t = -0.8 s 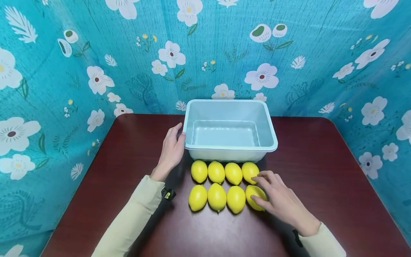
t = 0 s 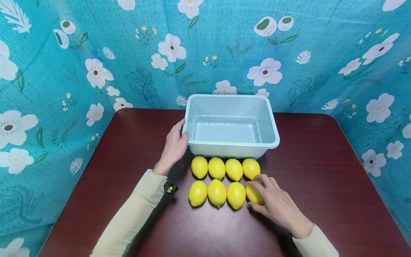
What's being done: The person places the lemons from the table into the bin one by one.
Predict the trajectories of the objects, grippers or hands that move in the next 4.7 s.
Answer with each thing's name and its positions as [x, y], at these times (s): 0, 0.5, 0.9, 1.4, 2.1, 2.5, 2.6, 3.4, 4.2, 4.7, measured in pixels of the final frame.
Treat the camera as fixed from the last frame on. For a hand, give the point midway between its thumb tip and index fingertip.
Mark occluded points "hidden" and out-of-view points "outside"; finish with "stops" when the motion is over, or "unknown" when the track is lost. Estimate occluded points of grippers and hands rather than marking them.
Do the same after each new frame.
yellow lemon: [256, 193] [257, 190] [257, 190] [258, 189] [257, 189] [259, 186] [259, 184] [260, 177] [261, 173] [262, 168]
right hand: [252, 195] [253, 193] [254, 193] [254, 194] [254, 192] [256, 189] [256, 188] [258, 180] [258, 176] [260, 173]

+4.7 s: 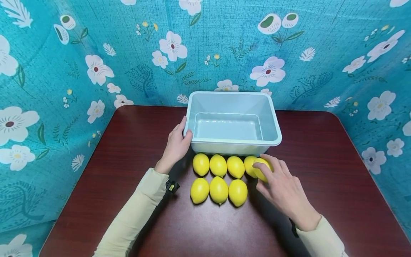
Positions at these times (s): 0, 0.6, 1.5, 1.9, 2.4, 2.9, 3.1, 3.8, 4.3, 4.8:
yellow lemon: [263, 170] [268, 166] [269, 153] [270, 148] [271, 143] [274, 137] [275, 135] [270, 130] [271, 127] [267, 126]
right hand: [261, 175] [264, 173] [266, 161] [267, 157] [269, 151] [271, 145] [271, 141] [268, 133] [267, 129] [264, 129]

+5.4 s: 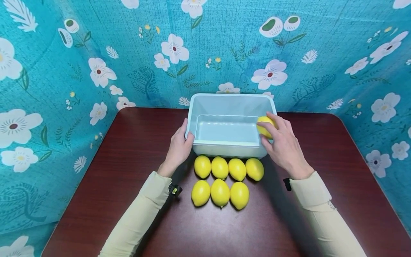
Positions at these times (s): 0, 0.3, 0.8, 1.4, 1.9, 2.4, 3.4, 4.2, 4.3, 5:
yellow lemon: [267, 128] [264, 131] [224, 136] stops
right hand: [265, 131] [266, 128] [268, 131] [266, 135] [269, 143] [269, 140] [264, 159] [255, 167] [254, 168] [260, 171]

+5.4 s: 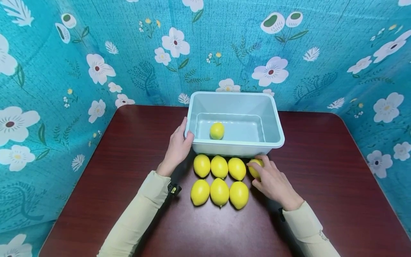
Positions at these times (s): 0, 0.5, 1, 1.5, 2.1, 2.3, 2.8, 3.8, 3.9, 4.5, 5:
yellow lemon: [256, 168] [258, 171] [257, 171] [259, 172] [259, 172] [260, 172] [262, 172] [260, 173] [260, 173] [262, 171] [264, 166]

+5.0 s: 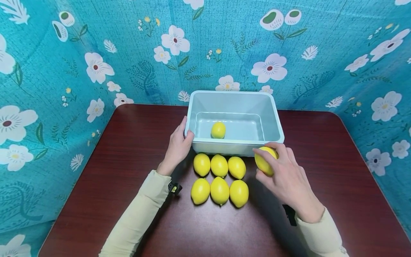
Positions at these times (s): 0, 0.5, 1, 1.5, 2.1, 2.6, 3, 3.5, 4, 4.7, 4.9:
yellow lemon: [266, 161] [269, 154] [271, 145] [269, 137] [266, 128] [264, 128] [261, 128] [222, 133] stops
right hand: [261, 163] [264, 155] [266, 146] [265, 137] [262, 128] [261, 126] [258, 127] [257, 126] [258, 130] [260, 138] [259, 141]

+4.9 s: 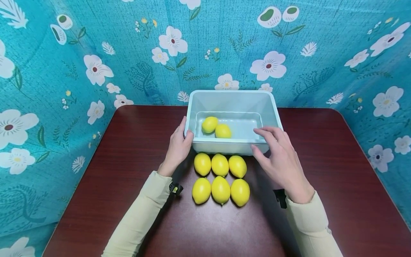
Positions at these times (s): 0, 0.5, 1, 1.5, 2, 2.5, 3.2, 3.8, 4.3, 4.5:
right hand: [258, 140] [253, 154] [248, 171] [240, 183] [236, 188] [235, 191] [238, 194] [246, 197] stops

